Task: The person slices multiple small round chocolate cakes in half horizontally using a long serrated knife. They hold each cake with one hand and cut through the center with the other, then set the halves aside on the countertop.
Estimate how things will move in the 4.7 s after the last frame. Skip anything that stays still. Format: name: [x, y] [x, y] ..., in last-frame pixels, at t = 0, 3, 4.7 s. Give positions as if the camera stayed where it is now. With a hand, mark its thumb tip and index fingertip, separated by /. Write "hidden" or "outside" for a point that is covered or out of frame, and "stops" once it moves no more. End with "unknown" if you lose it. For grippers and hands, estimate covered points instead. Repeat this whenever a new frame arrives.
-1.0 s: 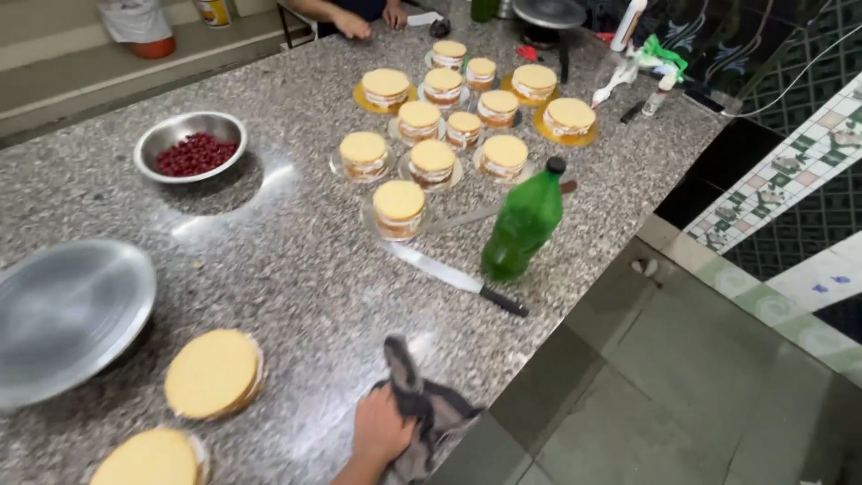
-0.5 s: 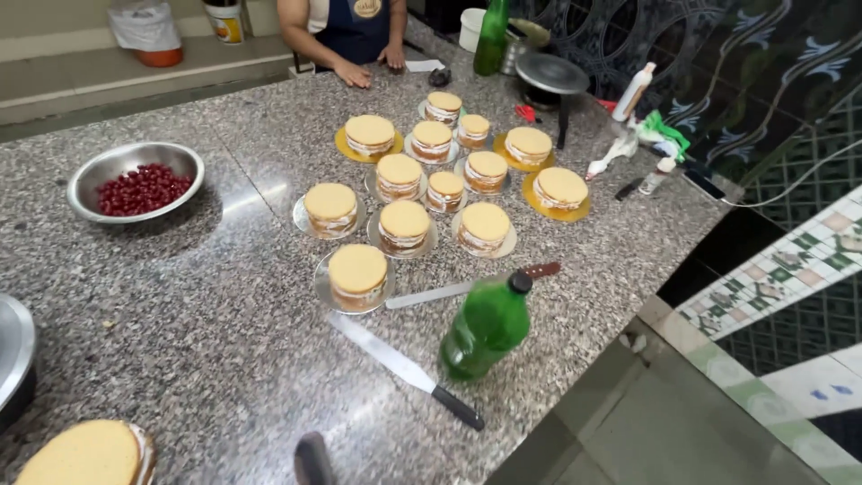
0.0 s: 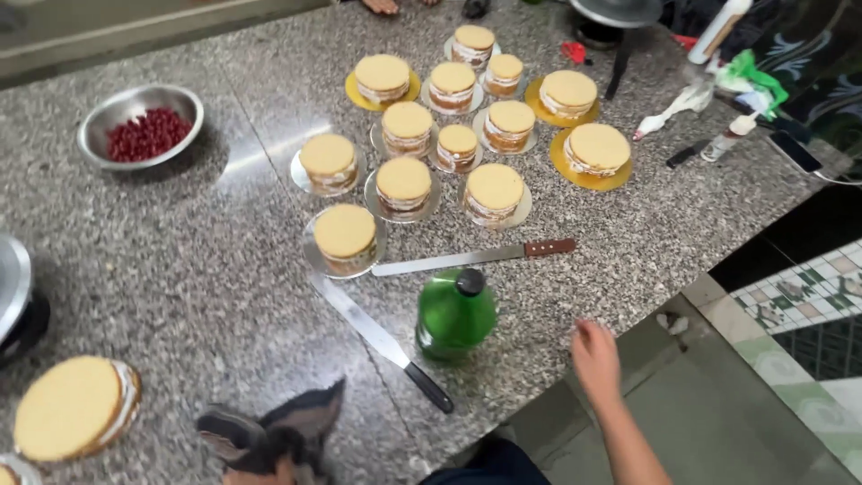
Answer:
long serrated knife with wooden handle: [477, 257] [362, 405] outside
right hand: [581, 336]/[585, 323] [471, 449]/[476, 437] outside/[425, 475]

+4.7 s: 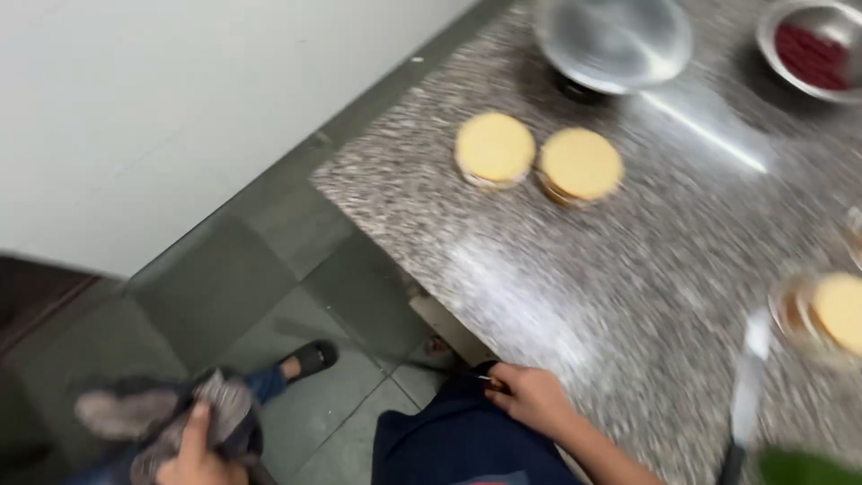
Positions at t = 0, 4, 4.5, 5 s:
long serrated knife with wooden handle: [411, 362] hidden outside hidden

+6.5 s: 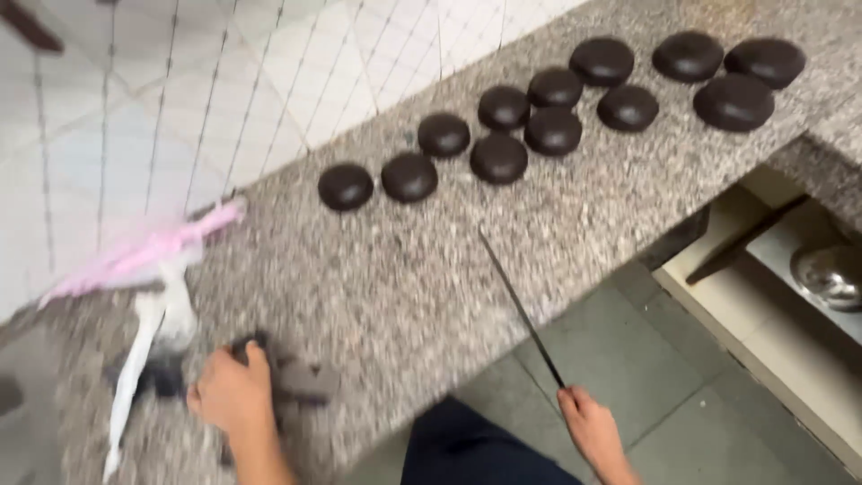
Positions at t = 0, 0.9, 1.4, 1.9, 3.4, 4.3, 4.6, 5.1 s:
grey checked cloth: [280, 384] [283, 352] [284, 335] [284, 335] [284, 335] hidden hidden hidden
long serrated knife with wooden handle: [528, 323] [552, 329] [576, 320] [565, 311] [562, 319] [553, 315] [557, 357] [570, 333]
round chocolate cake: [408, 176] [419, 223] [487, 280] [531, 274] [523, 283] [521, 274] [524, 276] [529, 262]
left hand: [279, 359]/[242, 371] [426, 196]/[413, 192] [494, 321]/[473, 252] [527, 342]/[508, 276] [519, 321]/[529, 258] [533, 312]/[533, 254] [539, 318]/[527, 255] [529, 299]/[533, 240]
right hand: [563, 395]/[566, 397] [568, 388]/[572, 374] [563, 374]/[567, 376] [568, 352]/[560, 343] [565, 338]/[567, 319] [557, 333]/[561, 310] [560, 377]/[566, 355] [574, 355]/[577, 327]

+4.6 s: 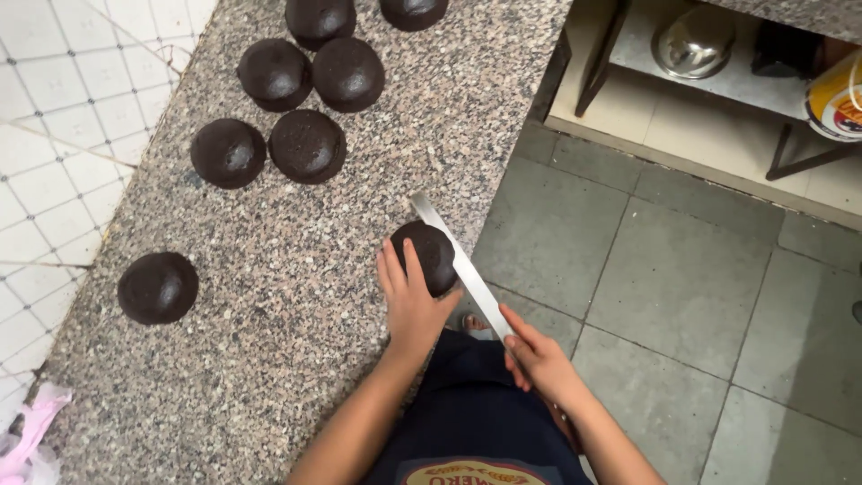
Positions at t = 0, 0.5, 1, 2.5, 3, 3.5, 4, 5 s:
long serrated knife with wooden handle: [496, 318] [496, 292] [480, 284] [487, 309] [502, 268] [505, 298] [480, 317] [552, 309]
round chocolate cake: [422, 259] [419, 237] [422, 234] [418, 225] [424, 212] [424, 206] stops
left hand: [459, 293]/[411, 241] [440, 278]/[409, 214] [448, 268]/[410, 210] [445, 262]/[405, 206] [441, 248]/[401, 196] [443, 243]/[408, 191] [439, 250]/[396, 201] [291, 273]/[281, 260]
right hand: [508, 339]/[503, 308] [510, 316]/[500, 280] [492, 306]/[482, 274] [507, 341]/[498, 306] [514, 289]/[505, 259] [518, 318]/[509, 286] [494, 331]/[478, 298] [572, 341]/[559, 307]

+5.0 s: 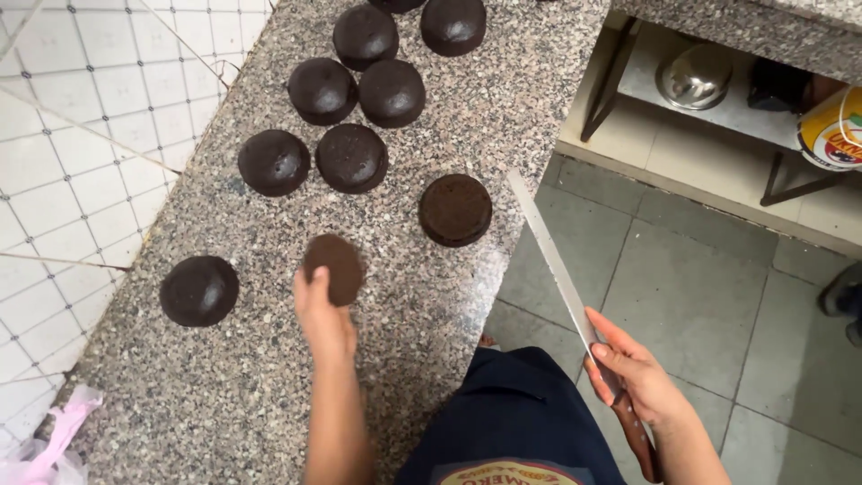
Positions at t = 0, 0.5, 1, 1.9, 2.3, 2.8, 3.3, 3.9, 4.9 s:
long serrated knife with wooden handle: [579, 317] [575, 300] [540, 257] [522, 238] [532, 254] [514, 245] [507, 222] [496, 232] [539, 255]
round chocolate cake: [455, 210] [455, 210] [457, 214] [473, 220] [472, 220] [468, 215] [457, 212] [452, 207] [458, 203]
thin chocolate cake top slice: [333, 269] [346, 278] [340, 289] stops
left hand: [329, 271]/[317, 259] [419, 274]/[379, 239] [487, 254]/[441, 209] [486, 261]/[481, 208] [486, 258]/[480, 208] [488, 248]/[477, 202] [479, 257]/[449, 201] [468, 246]/[448, 193] [468, 242]/[451, 189]
right hand: [600, 348]/[585, 316] [590, 328]/[577, 298] [550, 280]/[544, 252] [539, 261]/[529, 234] [556, 282]/[543, 252] [534, 273]/[523, 243] [531, 253]/[518, 224] [523, 265]/[507, 236] [568, 289]/[552, 259]

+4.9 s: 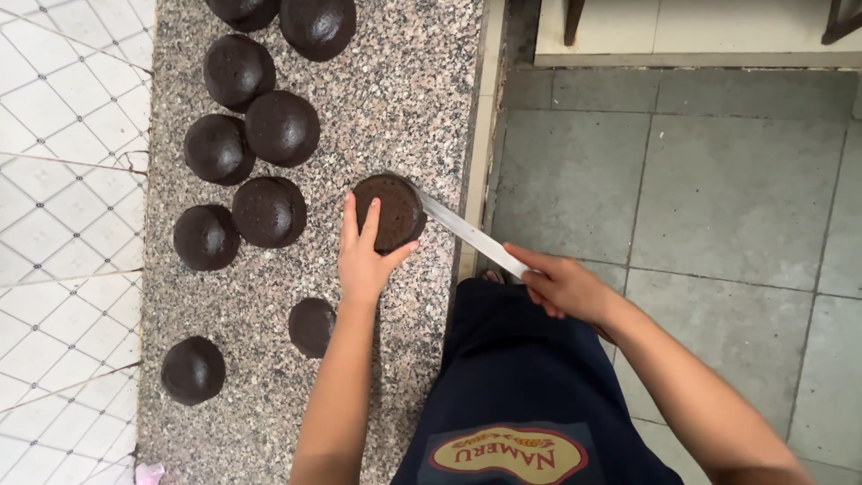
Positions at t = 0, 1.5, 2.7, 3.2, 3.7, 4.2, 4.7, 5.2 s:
long serrated knife with wooden handle: [485, 244] [480, 246] [472, 262] [456, 285] [472, 277] [465, 250] [517, 165] [469, 235]
round chocolate cake: [388, 213] [387, 200] [387, 182] [391, 182] [401, 180] [245, 314] [262, 322] [262, 322]
round chocolate cake: [193, 370] [193, 370] [193, 370] [193, 370] [193, 370] [193, 370] [203, 370] [175, 403]
left hand: [416, 246]/[377, 200] [416, 234]/[378, 198] [403, 214]/[359, 192] [366, 179]/[320, 167] [388, 184]/[367, 164] [223, 335]/[232, 316] [232, 355]/[164, 376] [147, 402]/[141, 419]
right hand: [522, 274]/[501, 242] [522, 278]/[504, 247] [488, 279]/[470, 246] [493, 302]/[466, 276] [517, 309]/[493, 283] [505, 275]/[488, 245] [547, 205]/[541, 167] [515, 277]/[484, 247]

